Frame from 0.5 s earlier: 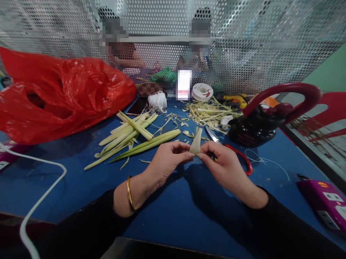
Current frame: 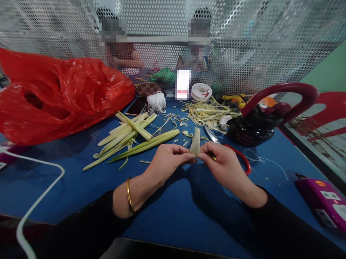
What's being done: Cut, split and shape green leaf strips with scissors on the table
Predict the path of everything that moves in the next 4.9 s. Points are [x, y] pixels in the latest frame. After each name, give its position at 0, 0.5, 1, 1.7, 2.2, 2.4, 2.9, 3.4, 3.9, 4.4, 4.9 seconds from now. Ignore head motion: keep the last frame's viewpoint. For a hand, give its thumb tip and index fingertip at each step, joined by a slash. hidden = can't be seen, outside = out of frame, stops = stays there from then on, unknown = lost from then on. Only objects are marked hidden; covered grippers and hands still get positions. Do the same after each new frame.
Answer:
left hand: [199, 157]/[195, 158] [197, 155]/[195, 156] [193, 152]/[192, 154] [195, 149]/[198, 154] [195, 154]/[198, 155] [193, 153]/[196, 157] [194, 152]/[195, 158] [191, 150]/[190, 156] [191, 151]/[190, 155] [194, 152]/[193, 152] [195, 153]/[196, 153]
right hand: [199, 153]/[201, 160] [195, 152]/[199, 159] [200, 153]/[196, 152] [198, 151]/[199, 153] [198, 151]/[201, 154] [198, 152]/[201, 154] [196, 152]/[204, 151] [198, 152]/[195, 154] [198, 152]/[194, 155] [196, 150]/[196, 154] [196, 150]/[197, 154]

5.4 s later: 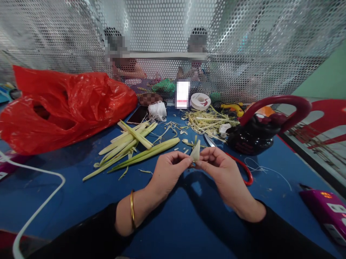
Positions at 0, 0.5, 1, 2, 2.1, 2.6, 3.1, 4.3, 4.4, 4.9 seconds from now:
left hand: [194, 159]/[193, 163] [195, 161]/[195, 163] [193, 161]/[192, 166] [195, 158]/[189, 163] [195, 159]/[189, 163] [198, 165]/[194, 164] [196, 161]/[188, 162] [195, 166]/[198, 163] stops
right hand: [195, 161]/[200, 156] [194, 163]/[196, 164] [197, 158]/[204, 163] [195, 165]/[197, 167] [195, 164]/[197, 167] [195, 161]/[201, 154] [197, 162]/[198, 163] [195, 162]/[198, 155] [195, 162]/[196, 159] [195, 162]/[202, 163]

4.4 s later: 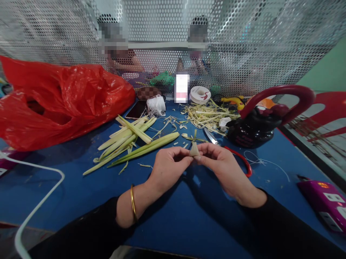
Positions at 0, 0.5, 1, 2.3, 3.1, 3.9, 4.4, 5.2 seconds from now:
left hand: [194, 159]/[197, 158] [194, 158]/[192, 158] [192, 156]/[190, 157] [195, 158]/[193, 160] [191, 152]/[189, 158] [193, 153]/[191, 159] [189, 154]/[190, 158] [193, 156]/[194, 159]
right hand: [194, 156]/[195, 152] [194, 155]/[202, 157] [192, 154]/[196, 157] [196, 156]/[196, 160] [196, 154]/[197, 152] [195, 154]/[196, 158] [195, 155]/[193, 158] [196, 153]/[197, 159]

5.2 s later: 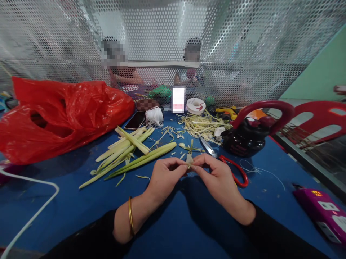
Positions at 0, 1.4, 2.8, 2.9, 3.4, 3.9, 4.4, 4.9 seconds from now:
left hand: [190, 167]/[191, 169] [191, 166]/[192, 170] [190, 162]/[188, 166] [189, 160]/[186, 165] [189, 162]/[186, 166] [189, 164]/[185, 164] [190, 163]/[186, 159] [192, 166]/[192, 171]
right hand: [193, 164]/[194, 170] [191, 165]/[194, 170] [190, 166]/[193, 163] [192, 167]/[194, 162] [192, 165]/[193, 169] [192, 160]/[195, 160] [190, 164]/[195, 170] [190, 164]/[194, 170]

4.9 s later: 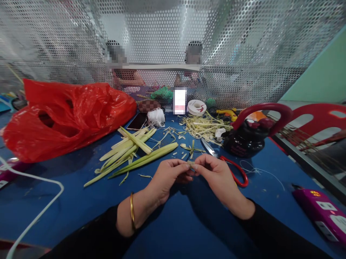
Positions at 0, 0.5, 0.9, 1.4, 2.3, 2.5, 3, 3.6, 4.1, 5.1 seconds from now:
right hand: [192, 164]/[196, 169] [194, 163]/[196, 169] [192, 166]/[194, 167] [191, 164]/[195, 162] [194, 165]/[194, 168] [193, 164]/[195, 166] [193, 165]/[192, 165] [195, 165]/[193, 169] [194, 164]/[194, 168] [195, 159]/[192, 160]

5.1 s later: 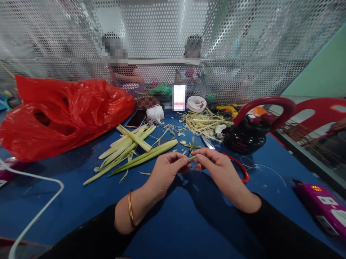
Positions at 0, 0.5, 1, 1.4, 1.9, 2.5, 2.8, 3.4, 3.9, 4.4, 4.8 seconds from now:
pale green leaf piece: [192, 159] [192, 163] [192, 162] [193, 163] [189, 164] [190, 167] [191, 166] [207, 147] [211, 142] [207, 147] [205, 152]
green split leaf sprig: [192, 146] [192, 146] [192, 146] [192, 146] [192, 146] [192, 146] [192, 146] [192, 146] [192, 145] [193, 152] [198, 162]
left hand: [191, 158]/[190, 164] [193, 161]/[195, 169] [192, 163]/[194, 168] [194, 165]/[195, 170] [189, 163]/[190, 168] [188, 167]/[191, 172] [188, 166]/[189, 171] [190, 147]/[187, 150] [189, 146]/[189, 149] [192, 154]/[189, 159] [198, 160]/[199, 162]
right hand: [194, 156]/[192, 156] [193, 160]/[194, 166] [193, 159]/[192, 163] [193, 160]/[194, 165] [194, 162]/[188, 165] [193, 167]/[189, 170] [194, 167]/[191, 171] [210, 148]/[210, 153] [214, 143]/[214, 148] [212, 148]/[214, 154] [209, 153]/[208, 158]

